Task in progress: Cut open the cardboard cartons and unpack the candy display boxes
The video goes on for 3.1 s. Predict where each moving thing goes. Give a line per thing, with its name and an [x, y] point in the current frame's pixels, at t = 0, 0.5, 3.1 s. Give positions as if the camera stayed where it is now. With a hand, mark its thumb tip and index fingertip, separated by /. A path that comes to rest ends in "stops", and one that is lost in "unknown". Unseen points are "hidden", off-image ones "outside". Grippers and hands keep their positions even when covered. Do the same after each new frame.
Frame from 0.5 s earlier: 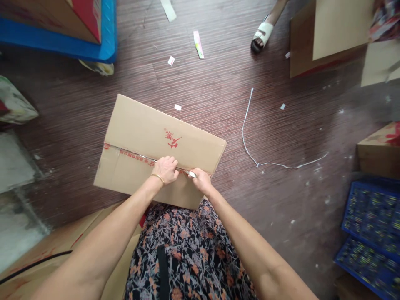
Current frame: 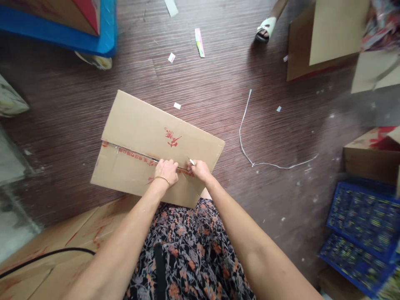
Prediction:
brown cardboard carton with red logo: [157, 151] [158, 156] [166, 146]
small white box cutter: [193, 163] [191, 164] [244, 152]
right hand: [189, 165]/[187, 171] [187, 165]/[185, 171] [248, 138]/[239, 138]

